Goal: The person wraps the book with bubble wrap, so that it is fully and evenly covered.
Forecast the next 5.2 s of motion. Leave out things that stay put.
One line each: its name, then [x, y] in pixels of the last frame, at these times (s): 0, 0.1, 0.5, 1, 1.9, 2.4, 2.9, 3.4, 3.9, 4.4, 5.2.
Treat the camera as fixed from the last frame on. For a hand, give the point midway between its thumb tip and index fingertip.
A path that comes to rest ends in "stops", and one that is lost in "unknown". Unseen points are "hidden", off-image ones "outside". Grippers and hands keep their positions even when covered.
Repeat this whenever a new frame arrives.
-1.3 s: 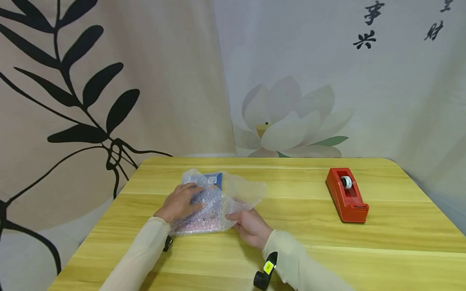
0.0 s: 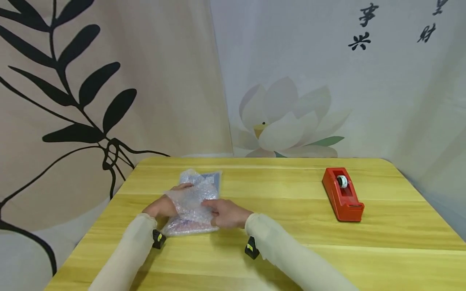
right hand: [203, 213] [202, 214] [201, 217] [202, 218] [202, 219] [215, 219] [233, 211] [257, 200] [285, 196] [304, 194] [330, 191]

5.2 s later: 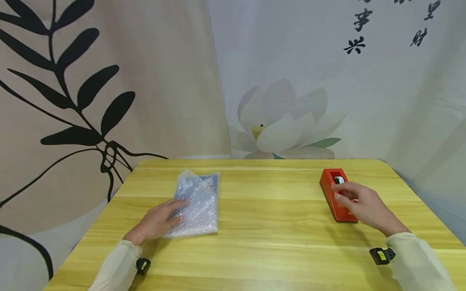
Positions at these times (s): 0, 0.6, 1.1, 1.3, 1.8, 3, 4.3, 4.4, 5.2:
strip of clear tape: hidden hidden [348, 197] [347, 197] [347, 193] [346, 179] [342, 168] [342, 168] [345, 164]
right hand: [328, 192] [343, 197] [347, 200] [347, 201] [345, 197] [344, 177] [338, 163] [339, 164] [342, 156]

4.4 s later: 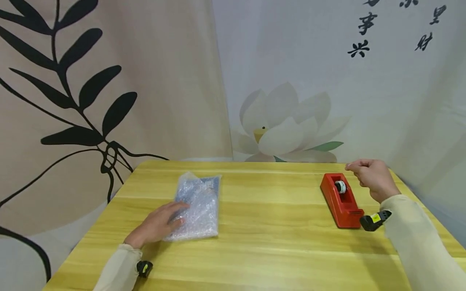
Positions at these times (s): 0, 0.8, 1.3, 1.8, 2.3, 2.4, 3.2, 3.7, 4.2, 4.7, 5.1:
strip of clear tape: [344, 172] [348, 168] [350, 178] [357, 205] [356, 212] [356, 212] [343, 222] [321, 212] [292, 209] [274, 210] [268, 216]
right hand: [342, 168] [345, 160] [349, 174] [356, 206] [353, 218] [351, 218] [341, 216] [314, 209] [288, 207] [269, 208] [259, 208]

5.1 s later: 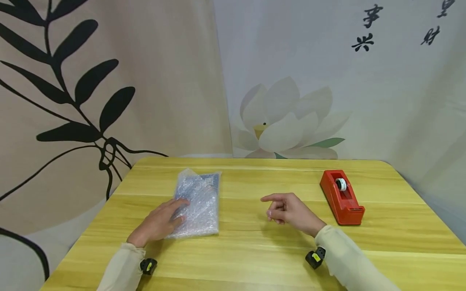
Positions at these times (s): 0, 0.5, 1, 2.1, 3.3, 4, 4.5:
strip of clear tape: [268, 213] [265, 207] [251, 208] [208, 200] [191, 199] stops
right hand: [260, 206] [268, 212] [246, 210] [202, 201] [187, 198] stops

